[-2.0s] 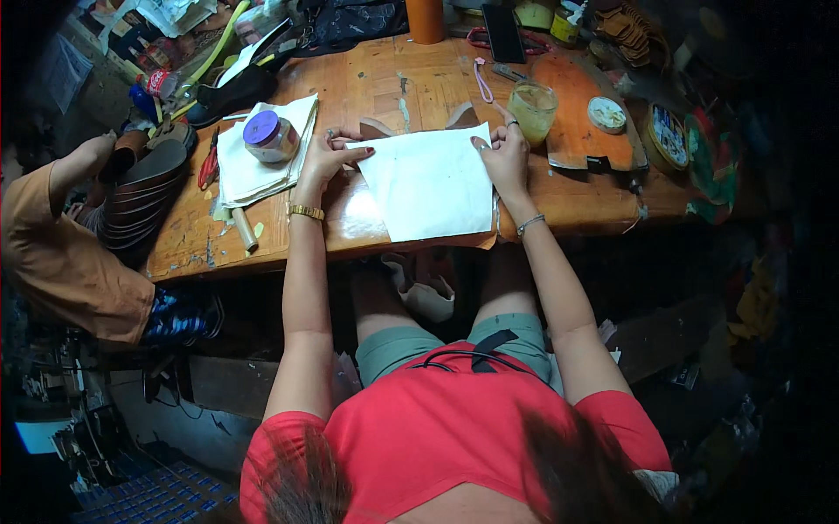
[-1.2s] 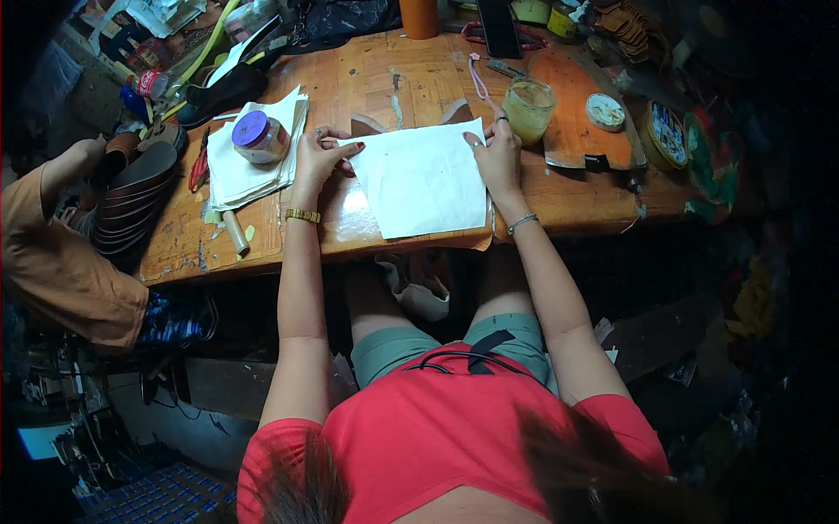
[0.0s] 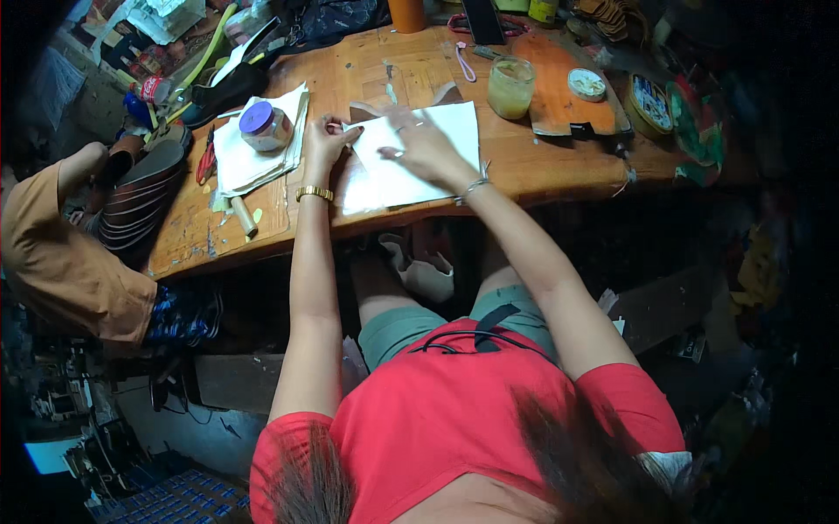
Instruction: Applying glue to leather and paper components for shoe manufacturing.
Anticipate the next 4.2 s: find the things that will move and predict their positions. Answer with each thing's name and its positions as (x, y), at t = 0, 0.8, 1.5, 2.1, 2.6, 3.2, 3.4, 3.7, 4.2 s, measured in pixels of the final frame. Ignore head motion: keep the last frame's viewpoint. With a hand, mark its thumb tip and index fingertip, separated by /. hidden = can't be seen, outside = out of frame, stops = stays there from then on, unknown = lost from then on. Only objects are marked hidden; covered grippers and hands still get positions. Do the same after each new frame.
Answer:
white paper sheet: (417, 157) (413, 156) (448, 192) (590, 292) (578, 352) (576, 354) (577, 347) stops
brown leather piece with paper backing: (404, 117) (405, 117) (420, 159) (581, 253) (575, 319) (578, 320) (563, 314) (563, 314) hidden
left hand: (358, 129)/(348, 127) (379, 136)/(349, 111) (421, 202)/(388, 161) (395, 213)/(397, 185) (400, 215)/(400, 182) (411, 222)/(406, 185) (416, 223)/(410, 186) (422, 224)/(414, 186) (429, 234)/(419, 189)
right hand: (385, 148)/(391, 103) (433, 128)/(449, 88) (485, 205)/(524, 166) (611, 322)/(640, 295) (597, 371)/(625, 358) (597, 305)/(631, 287) (600, 305)/(630, 284) (594, 267)/(630, 248) (431, 148)/(438, 93)

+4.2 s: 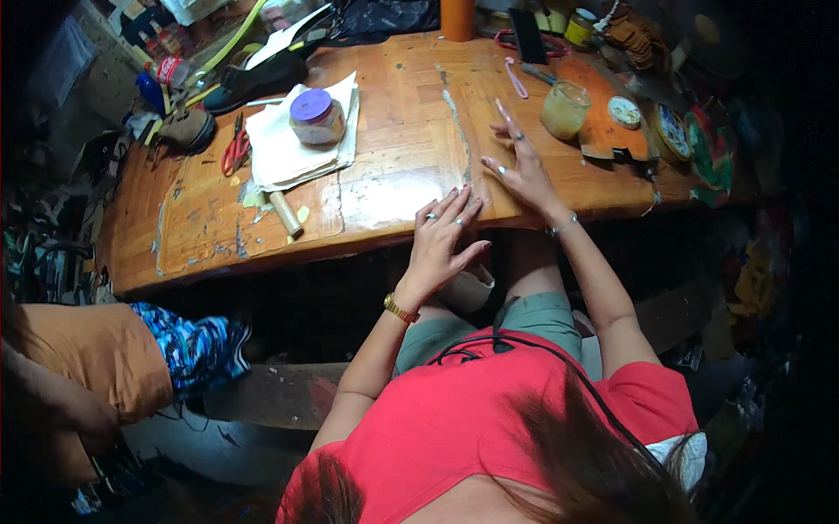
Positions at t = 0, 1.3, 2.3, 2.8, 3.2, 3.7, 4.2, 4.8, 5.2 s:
stack of brown leather cutouts: hidden (360, 402) (357, 400) (368, 391) (365, 390) (364, 387) (362, 386) (353, 389) (366, 382)
left hand: (486, 245)/(479, 199) (405, 395)/(367, 378) (390, 387)/(363, 382) (392, 387)/(374, 381) (379, 390)/(363, 381) (383, 391)/(365, 379) (385, 389)/(370, 381) (373, 396)/(364, 387) (391, 391)/(375, 382)
right hand: (488, 159)/(502, 106) (397, 182)/(387, 144) (392, 194)/(379, 160) (395, 196)/(380, 159) (396, 197)/(380, 160) (394, 194)/(380, 159) (396, 184)/(380, 155) (395, 194)/(380, 158) (394, 192)/(381, 158)

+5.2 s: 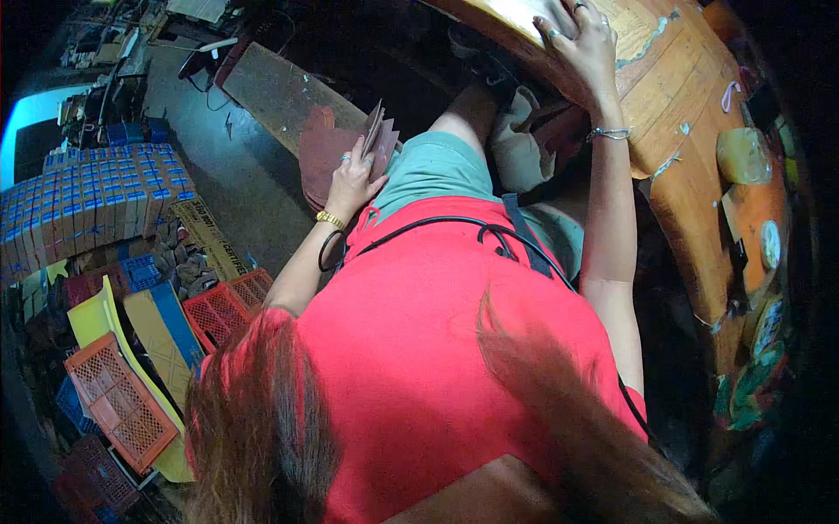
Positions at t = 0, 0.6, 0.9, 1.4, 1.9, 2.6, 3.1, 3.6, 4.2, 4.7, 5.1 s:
stack of brown leather cutouts: (367, 147) (341, 139) (366, 144) (307, 93) outside (662, 31) (655, 51) (626, 77) (568, 77) (536, 74) (537, 68)
left hand: (377, 172)/(373, 153) (353, 159)/(347, 151) (369, 164)/(363, 157) (271, 93)/(265, 89) outside (628, 15)/outside (626, 15)/outside (612, 34)/(609, 10) (558, 38)/(542, 3) (537, 28)/(513, 3) (542, 22)/(527, 2)
right hand: (546, 19)/outside (542, 22)/outside (541, 22)/outside (538, 18)/outside (658, 33)/(673, 10) (689, 61)/(717, 61) (677, 77)/(736, 106) (730, 195)/(767, 178) unknown

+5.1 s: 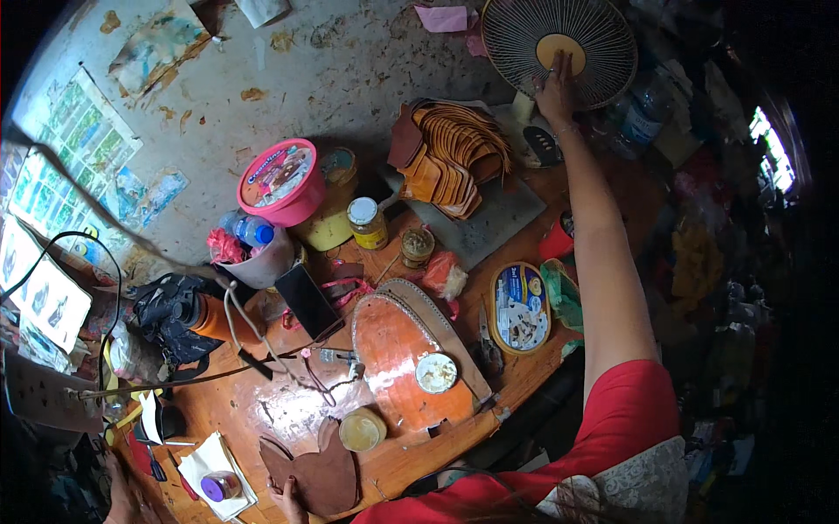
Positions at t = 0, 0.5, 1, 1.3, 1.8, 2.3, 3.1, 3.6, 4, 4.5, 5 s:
stack of brown leather cutouts: (319, 477) (318, 479) (320, 479) (321, 479) (322, 479) (321, 481) (324, 478) (320, 473) (315, 483) (325, 507) (324, 503)
left hand: (290, 479)/(271, 469) (287, 481)/(270, 471) (292, 481)/(272, 470) (293, 481)/(274, 470) (295, 480)/(276, 470) (292, 483)/(274, 473) (292, 478)/(275, 470) (294, 469)/(279, 461) (292, 463)/(273, 455) (290, 457)/(272, 445) (288, 447)/(268, 435)
right hand: (534, 73)/(559, 48) (542, 78)/(569, 55) (539, 55)/(563, 29) (506, 7)/outside (516, 20)/outside (519, 32)/outside (503, 21)/outside (464, 133)/(488, 77) (399, 305)/(416, 241) (399, 370)/(418, 334) (356, 396)/(350, 354)

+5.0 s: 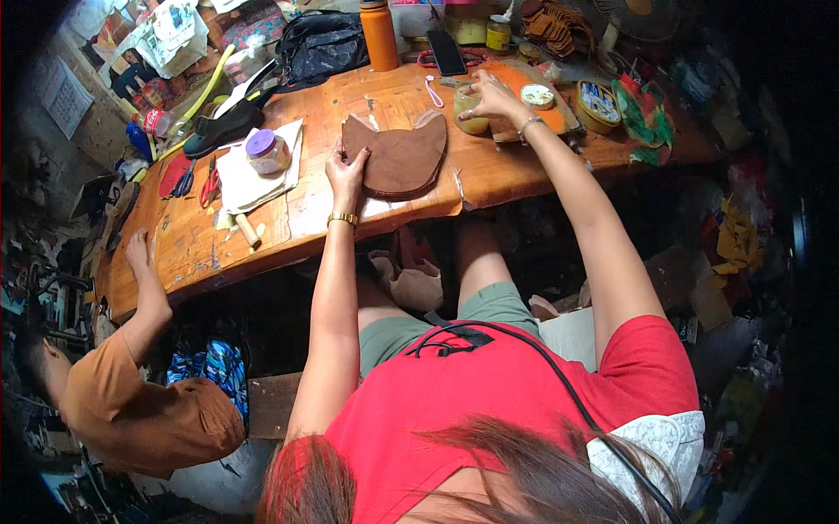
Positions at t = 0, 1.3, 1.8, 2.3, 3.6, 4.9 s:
stack of brown leather cutouts: (397, 160) (383, 177) (383, 173) (379, 179) stops
brown leather shoe cutout: hidden hidden (383, 170) (382, 175) (374, 172) (397, 97)
left hand: (367, 149)/(352, 136) (409, 138)/(384, 130) (356, 163)/(335, 153) (355, 168)/(330, 159) (350, 164)/(331, 155) (367, 72)/(363, 68)
right hand: (459, 119)/(466, 89) (496, 72)/(499, 66) (426, 154)/(402, 134) (404, 148)/(385, 136) (430, 207)/(403, 208) (468, 136)/(466, 107)

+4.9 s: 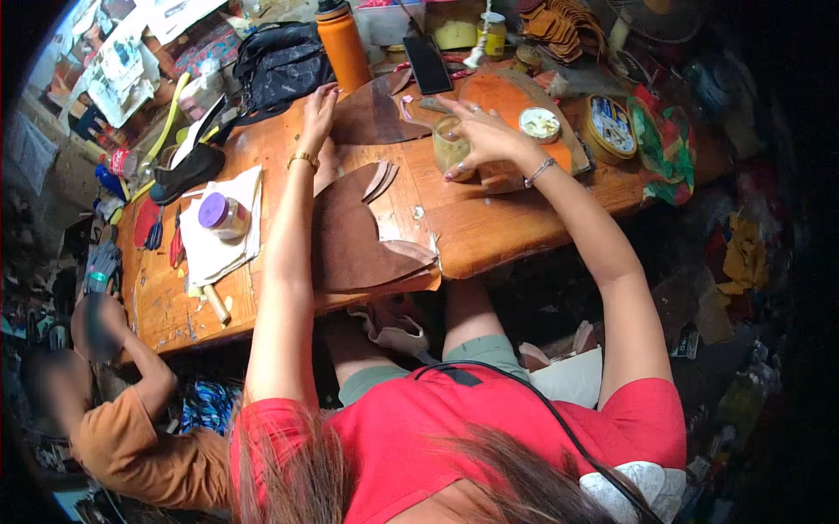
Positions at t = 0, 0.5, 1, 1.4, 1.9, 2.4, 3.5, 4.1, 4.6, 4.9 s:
brown leather shoe cutout: (354, 233) (354, 233) (354, 233) (354, 233) (354, 233) (341, 222) (357, 121) stops
left hand: (334, 93)/(332, 87) (328, 215)/(304, 199) (331, 209)/(311, 191) (330, 210)/(310, 192) (328, 208)/(306, 197) (316, 202)/(298, 196) (321, 105)/(317, 102) (335, 212)/(314, 189) (331, 208)/(314, 189) (333, 203)/(315, 180)
right hand: (452, 179)/(451, 136) (444, 120)/(463, 115) (387, 221)/(362, 202) (367, 188)/(347, 164) (381, 251)/(349, 228) (396, 321)/(366, 296) (456, 176)/(459, 135) (445, 118)/(460, 106) (452, 163)/(476, 130) (438, 112)/(458, 90)

